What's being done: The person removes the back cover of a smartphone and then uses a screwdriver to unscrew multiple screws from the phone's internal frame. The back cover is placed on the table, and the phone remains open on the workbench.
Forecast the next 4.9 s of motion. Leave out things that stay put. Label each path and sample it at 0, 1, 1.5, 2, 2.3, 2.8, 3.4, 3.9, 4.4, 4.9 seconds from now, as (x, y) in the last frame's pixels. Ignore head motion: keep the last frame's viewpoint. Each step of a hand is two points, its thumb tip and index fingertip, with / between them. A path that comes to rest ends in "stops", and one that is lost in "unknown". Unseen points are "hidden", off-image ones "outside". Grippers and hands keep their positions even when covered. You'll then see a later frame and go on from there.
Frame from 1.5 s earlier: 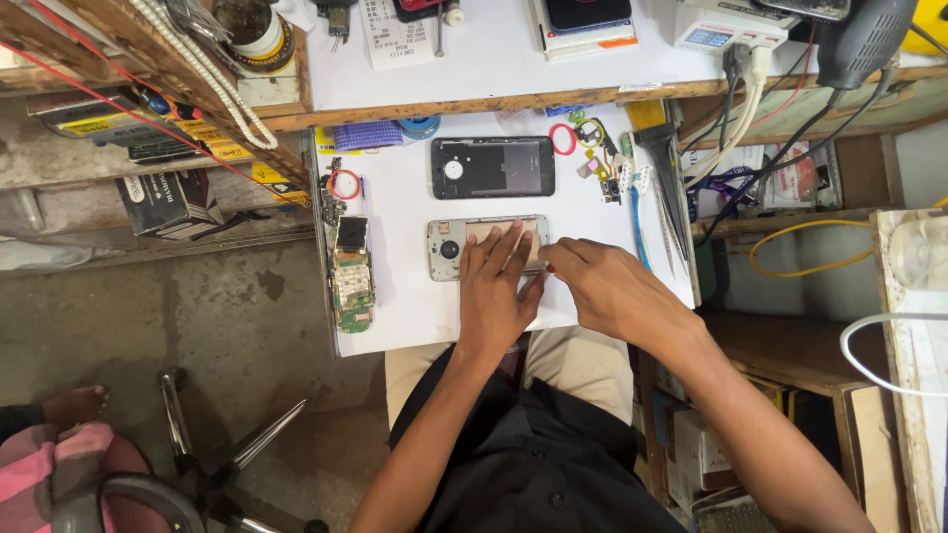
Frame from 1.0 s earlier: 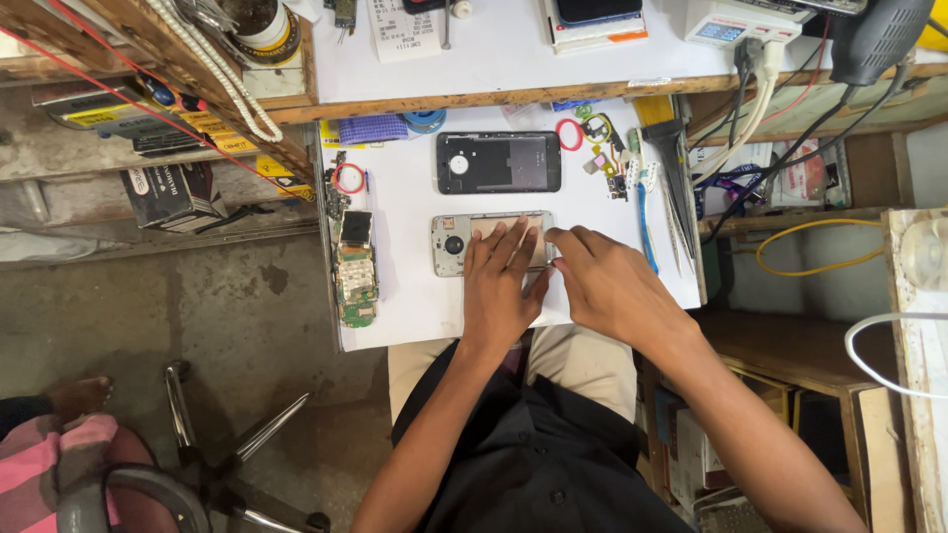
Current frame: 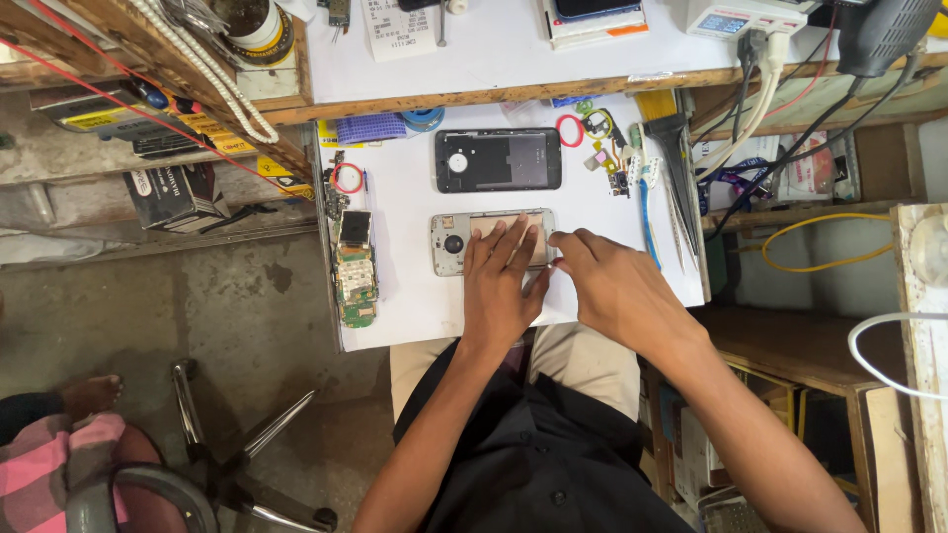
red precision screwdriver: hidden (582, 256) (577, 255) (596, 241) (605, 228) (610, 156) (587, 133) (585, 135) (590, 159) (597, 186)
left hand: (543, 274)/(532, 230) (543, 274)/(532, 231) (542, 274)/(531, 231) (546, 274)/(532, 232) (547, 273)/(531, 233) (547, 273)/(531, 233) (548, 273)/(531, 234) (549, 275)/(531, 236) (548, 274)/(532, 233) (519, 280)/(504, 277)
right hand: (562, 269)/(559, 242) (565, 257)/(569, 234) (559, 266)/(574, 230) (583, 246)/(615, 209) (594, 229)/(633, 187) (609, 143)/(601, 155) (602, 114)/(592, 107) (602, 117)/(600, 101) (595, 139)/(589, 164) (599, 169)/(593, 183)

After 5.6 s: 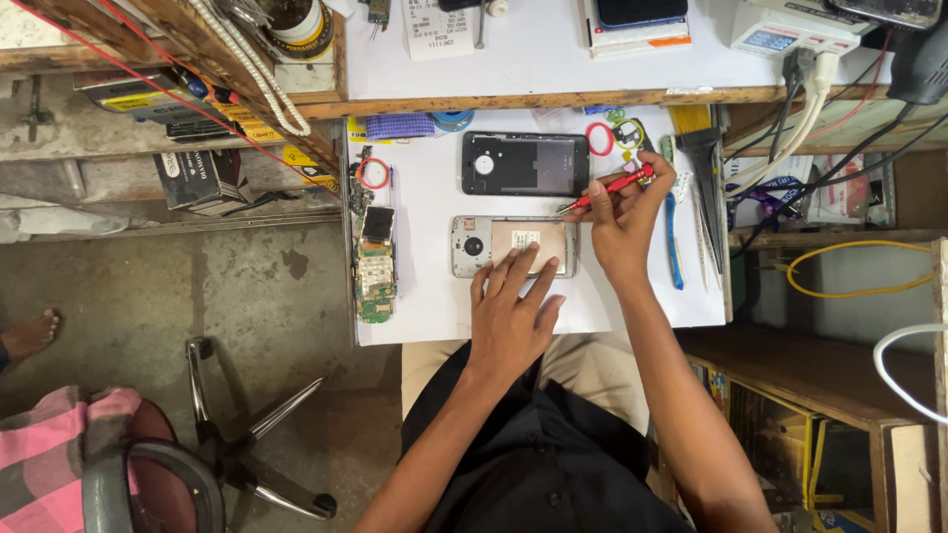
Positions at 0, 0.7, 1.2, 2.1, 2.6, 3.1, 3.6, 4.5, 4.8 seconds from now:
red precision screwdriver: (606, 190) (605, 188) (602, 187) (580, 201) (565, 211) stops
right hand: (594, 185)/(635, 155) (591, 183)/(633, 151) (588, 185)/(629, 152) (552, 212)/(577, 213) (570, 217)/(557, 185) (581, 216)/(566, 181) (547, 217)/(563, 184) (564, 211)/(549, 168) (580, 218)/(559, 169)

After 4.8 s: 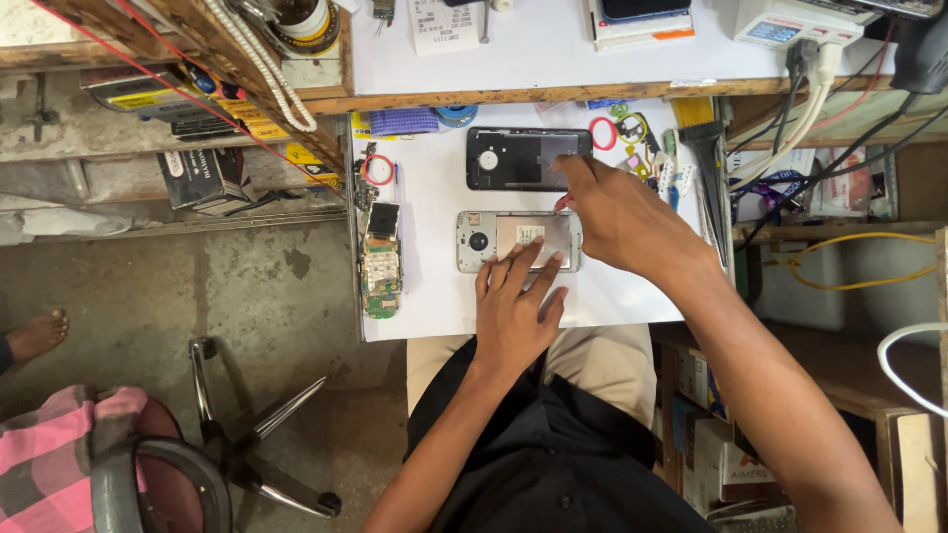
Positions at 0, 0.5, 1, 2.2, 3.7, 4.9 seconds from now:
red precision screwdriver: (566, 201) (568, 200) (570, 198) (584, 199) (602, 180) (611, 155)
right hand: (583, 215)/(561, 166) (559, 202)/(569, 184) (555, 214)/(562, 163) (568, 201)/(573, 167) (595, 177)/(625, 144) (609, 147)/(628, 128)

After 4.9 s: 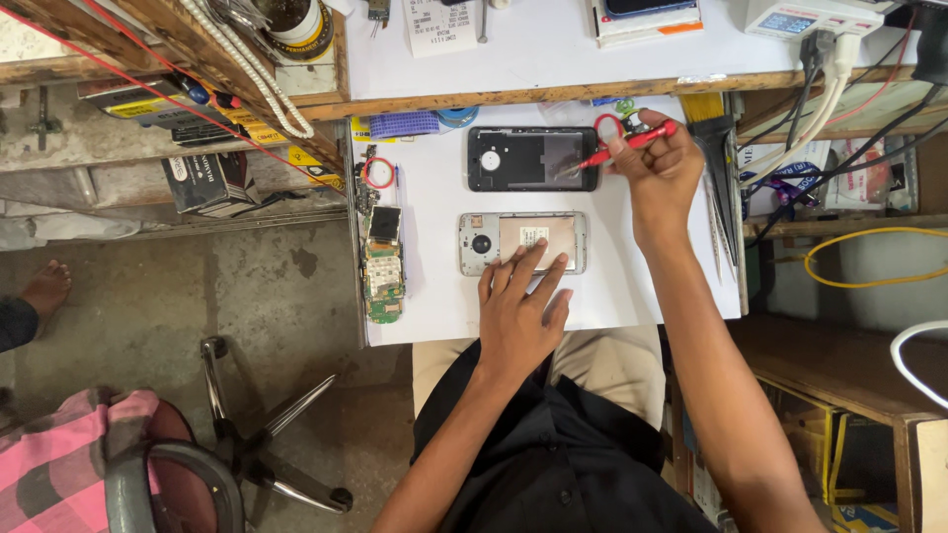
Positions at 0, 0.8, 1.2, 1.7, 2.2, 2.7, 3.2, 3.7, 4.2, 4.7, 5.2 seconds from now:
red precision screwdriver: (618, 150) (634, 131) (630, 142) (568, 178) (606, 214) (603, 220) (564, 177) (559, 180) (544, 185) (533, 191) (521, 197)
left hand: (565, 295)/(562, 260) (568, 296)/(566, 261) (569, 297)/(568, 262) (573, 298)/(571, 265) (530, 288)/(510, 258) (554, 279)/(535, 246) (562, 270)/(547, 247) (564, 274)/(547, 252) (559, 275)/(545, 256) (563, 267)/(543, 244) (560, 267)/(538, 246)
right hand: (615, 142)/(635, 121) (660, 108)/(641, 107) (648, 114)/(625, 129) (551, 169)/(590, 126) (601, 202)/(635, 168) (598, 208)/(642, 176) (556, 169)/(600, 144) (550, 177)/(594, 145) (522, 187)/(529, 183) (489, 190)/(517, 193) (503, 207)/(525, 190)

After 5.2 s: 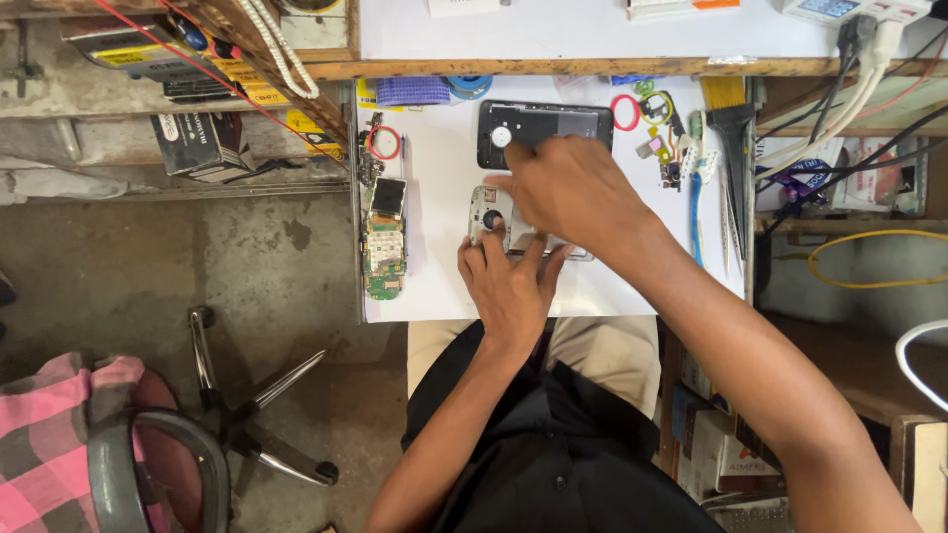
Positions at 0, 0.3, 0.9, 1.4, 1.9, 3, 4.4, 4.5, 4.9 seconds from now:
red precision screwdriver: (528, 178) (520, 182) hidden hidden hidden (529, 168) (649, 110) (651, 112) (604, 173)
left hand: (562, 253)/(541, 230) (563, 252)/(542, 233) (562, 249)/(542, 230) (562, 250)/(540, 229) (561, 251)/(538, 229) (558, 251)/(536, 231) (562, 252)/(538, 229) (563, 251)/(539, 228) (562, 251)/(526, 216)
right hand: (508, 187)/(531, 171) (511, 199)/(516, 155) (514, 173)/(536, 168) (522, 179)/(532, 169) (516, 171)/(524, 159) (526, 181)/(522, 137) (658, 101)/(648, 92) (666, 95)/(647, 101) (609, 163)/(594, 177)

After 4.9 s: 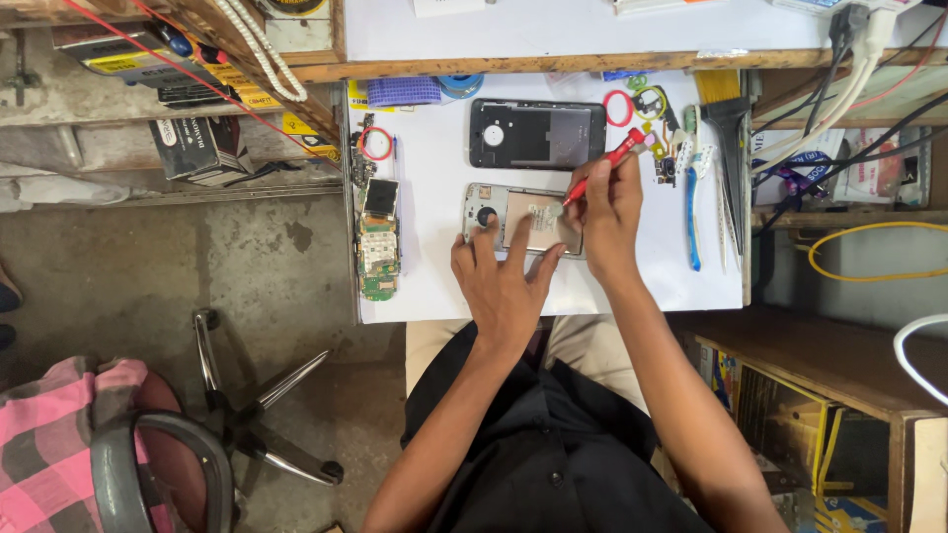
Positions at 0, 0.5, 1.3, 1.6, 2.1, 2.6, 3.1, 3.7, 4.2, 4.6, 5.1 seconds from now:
opened silver smartphone: (526, 221) (525, 223) (531, 226) (550, 232) (539, 224) (539, 224) (539, 223) (538, 219) stops
red precision screwdriver: (601, 170) (606, 185) (646, 220) (690, 180) (654, 170) (628, 175) (614, 183) hidden hidden hidden hidden
left hand: (560, 249)/(523, 215) (556, 254)/(485, 213) (575, 265)/(521, 221) (567, 291)/(562, 229) (550, 266)/(561, 237) (559, 259)/(567, 234) (559, 259)/(565, 234) (571, 247)/(564, 232) (565, 245)/(561, 230) stops
right hand: (606, 160)/(592, 174) (609, 174)/(597, 190) (655, 207)/(643, 214) (694, 170)/(690, 167) (635, 174)/(697, 140) (611, 176)/(667, 140) (590, 194)/(642, 157) (568, 190)/(600, 198) (563, 208)/(587, 189) (569, 193)/(596, 187) (565, 206)/(587, 180)

